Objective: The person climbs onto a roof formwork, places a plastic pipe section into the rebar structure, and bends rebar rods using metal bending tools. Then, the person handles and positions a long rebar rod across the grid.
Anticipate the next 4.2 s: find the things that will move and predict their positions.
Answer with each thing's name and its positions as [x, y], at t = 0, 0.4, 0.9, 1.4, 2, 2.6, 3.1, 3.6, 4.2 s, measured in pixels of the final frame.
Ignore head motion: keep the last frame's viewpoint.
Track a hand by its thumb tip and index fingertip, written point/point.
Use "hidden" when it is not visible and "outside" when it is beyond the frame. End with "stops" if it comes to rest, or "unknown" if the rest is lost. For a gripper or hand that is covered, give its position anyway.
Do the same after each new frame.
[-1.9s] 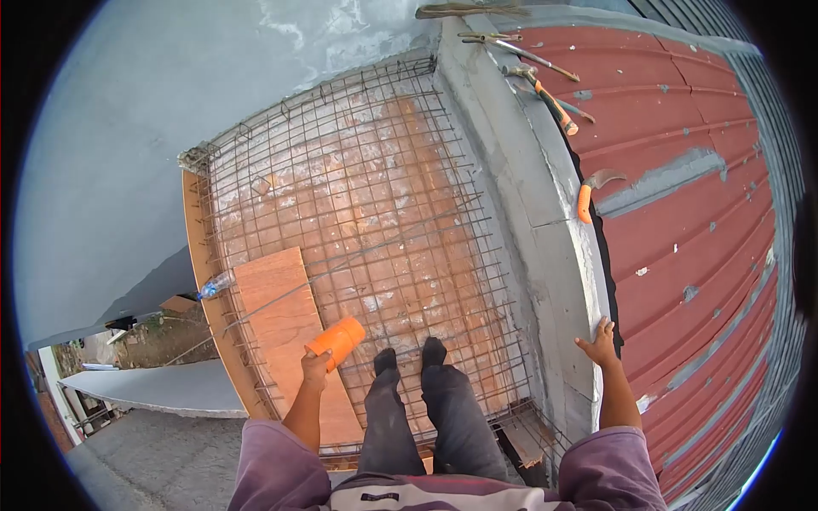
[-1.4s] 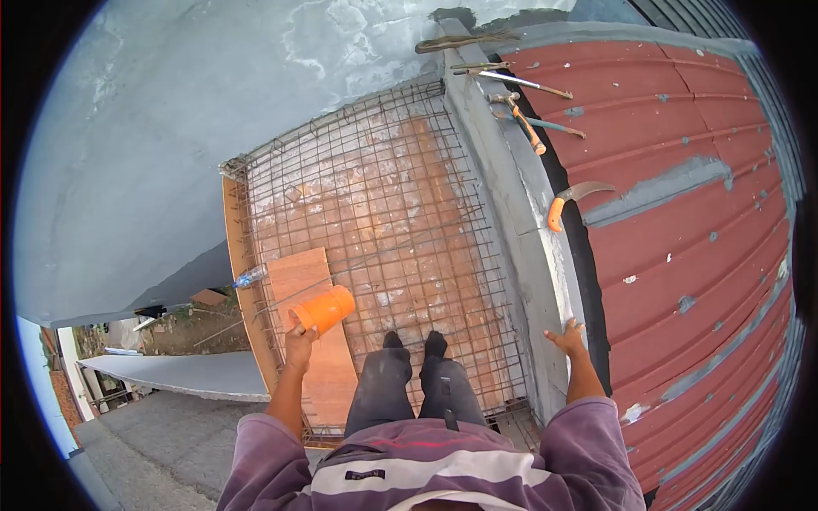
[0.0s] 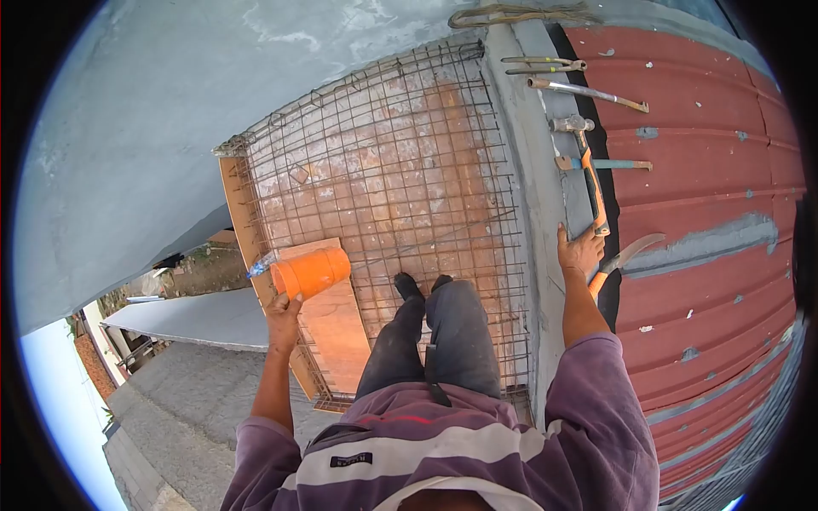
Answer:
orange plastic pipe section: [311, 272] [314, 242] [391, 109] [422, 71] [426, 73] [437, 69] [441, 70] [437, 71] [444, 66]
left hand: [298, 295]/[300, 304] [301, 262]/[301, 272] [379, 125]/[374, 129] [417, 86]/[413, 89] [423, 91]/[421, 93] [436, 84]/[434, 85] [442, 84]/[443, 83] [437, 87]/[441, 83] [433, 77]/[438, 78]

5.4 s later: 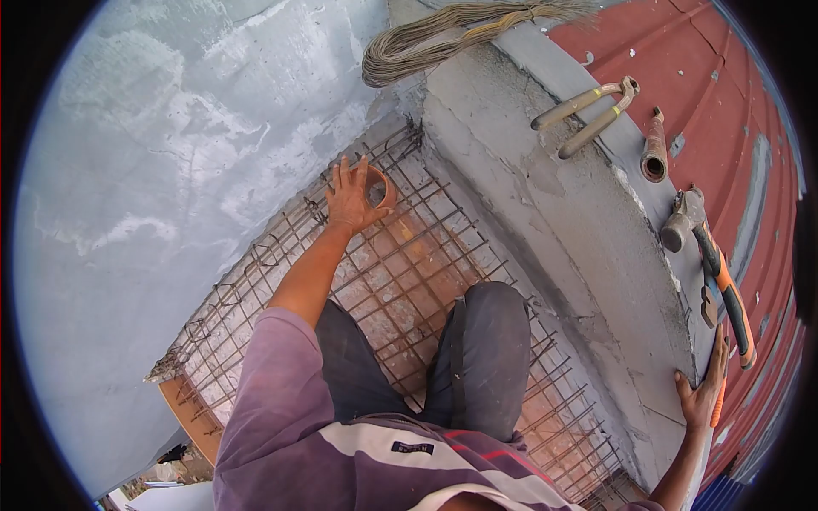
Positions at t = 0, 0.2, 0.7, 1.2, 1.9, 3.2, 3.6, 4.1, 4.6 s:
left hand: [382, 211]/[363, 157] [388, 205]/[369, 159] [391, 213]/[378, 173] [382, 204]/[374, 159] [386, 205]/[379, 156] [389, 182]/[381, 154] [383, 178]/[379, 153] [385, 184]/[379, 152] [390, 206]/[378, 151]
right hand: [677, 374]/[720, 329] [676, 372]/[720, 328] [676, 374]/[720, 330] [678, 373]/[720, 333] [679, 373]/[720, 333] [678, 375]/[720, 334] [669, 376]/[707, 362] [660, 330]/[716, 305] [734, 309]/[752, 297]

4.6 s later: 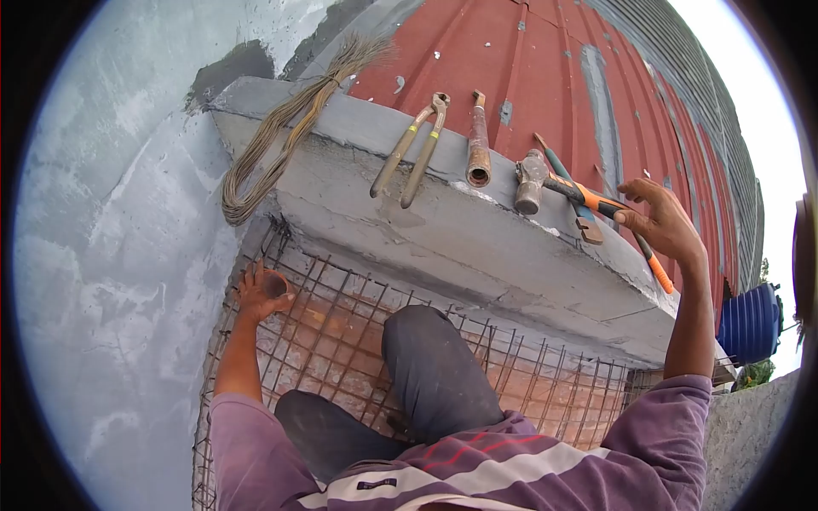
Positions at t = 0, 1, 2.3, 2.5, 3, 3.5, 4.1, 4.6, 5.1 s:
pincers with yellow-banded handles: [419, 141] [382, 228] [331, 302] [324, 319] [324, 316] [337, 319] [342, 291] [306, 259] [308, 269]
right hand: [612, 218]/[626, 194] [356, 294]/[356, 278] [345, 315]/[350, 308] [344, 323]/[344, 320] [337, 331]/[335, 324] [363, 328]/[354, 314] [361, 316]/[356, 293] [325, 265]/[323, 264] [319, 265]/[322, 265]

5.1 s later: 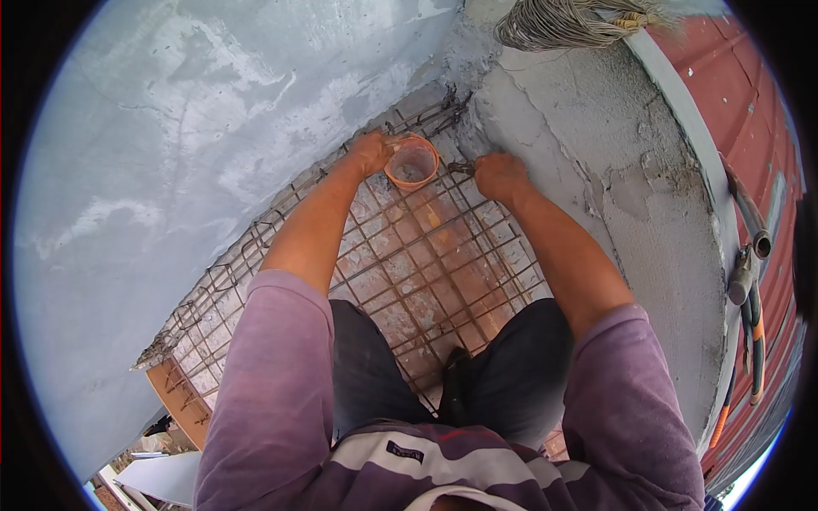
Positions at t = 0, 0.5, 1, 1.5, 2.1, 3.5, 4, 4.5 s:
pincers with yellow-banded handles: [461, 167] [468, 147] [459, 169] [475, 178] [391, 208] [575, 393] [567, 402] [716, 469]
left hand: [396, 148]/[400, 138] [398, 148]/[399, 138] [397, 147]/[398, 139] [400, 145]/[403, 137] [401, 146]/[404, 140] [384, 147]/[382, 126] unknown
right hand: [483, 172]/[483, 173] [489, 176]/[487, 174] [482, 180]/[482, 181] [500, 193]/[496, 187] [413, 218]/[414, 215] [561, 390]/[573, 371] [554, 426]/[573, 414] [682, 480]/[703, 484]

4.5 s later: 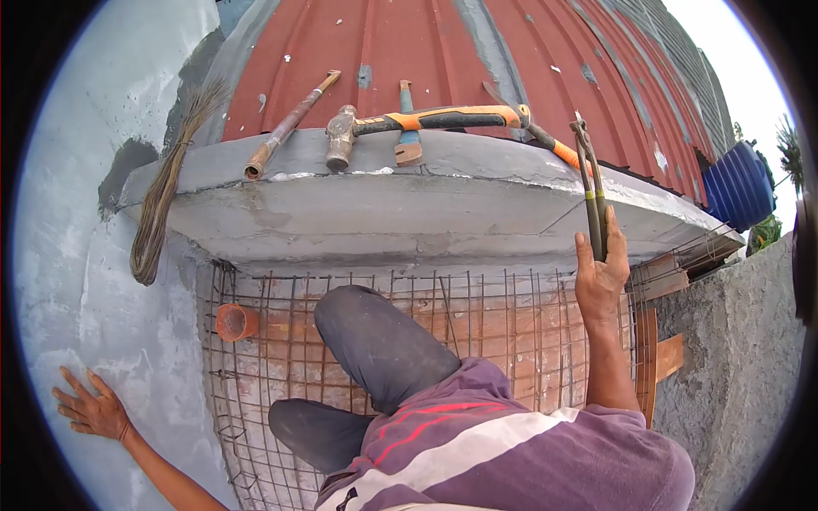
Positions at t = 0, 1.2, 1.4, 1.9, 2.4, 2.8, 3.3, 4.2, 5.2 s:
pincers with yellow-banded handles: [592, 187] [543, 176] stops
left hand: [83, 374]/[63, 365] [93, 400]/[67, 383] [94, 404]/[69, 385] [95, 409]/[74, 386] [93, 410]/[74, 387] [93, 409]/[74, 387] [99, 414]/[78, 390] [87, 406]/[68, 391] [89, 413]/[70, 396]
right hand: [576, 238]/[604, 208] [410, 150]/[421, 99] [410, 126]/[420, 80] [402, 162]/[411, 124] [390, 218]/[390, 186] [415, 201]/[415, 171] [397, 210]/[394, 183] [400, 234]/[399, 207] [375, 175]/[384, 128]

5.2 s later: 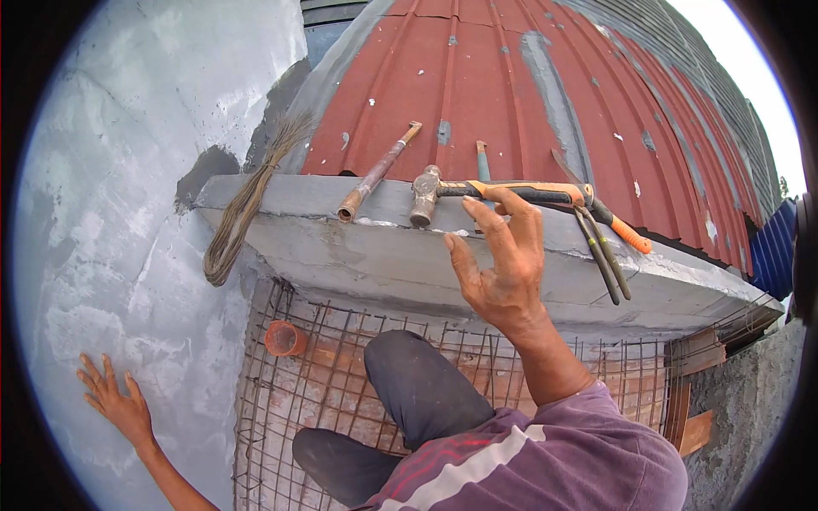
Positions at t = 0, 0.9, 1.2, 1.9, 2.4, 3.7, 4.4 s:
hammer with orange and black handle: [492, 192] [471, 115] [305, 125] [270, 172] stops
blue-handled flat rebar bender: [483, 171] [483, 171] [483, 171] [483, 171] [486, 186] [64, 358] [224, 469]
left hand: [116, 374]/[100, 353] [121, 342]/[96, 316] [64, 334]/[36, 320] [65, 345]/[41, 327] [70, 326]/[42, 321] [82, 352]/[87, 400] [240, 505]/outside
right hand: [459, 241]/[473, 202] [524, 144]/[530, 116] [351, 118]/[357, 105] [331, 128]/[322, 114] [469, 170]/[481, 155] [454, 240]/[465, 194] [451, 238]/[462, 190]

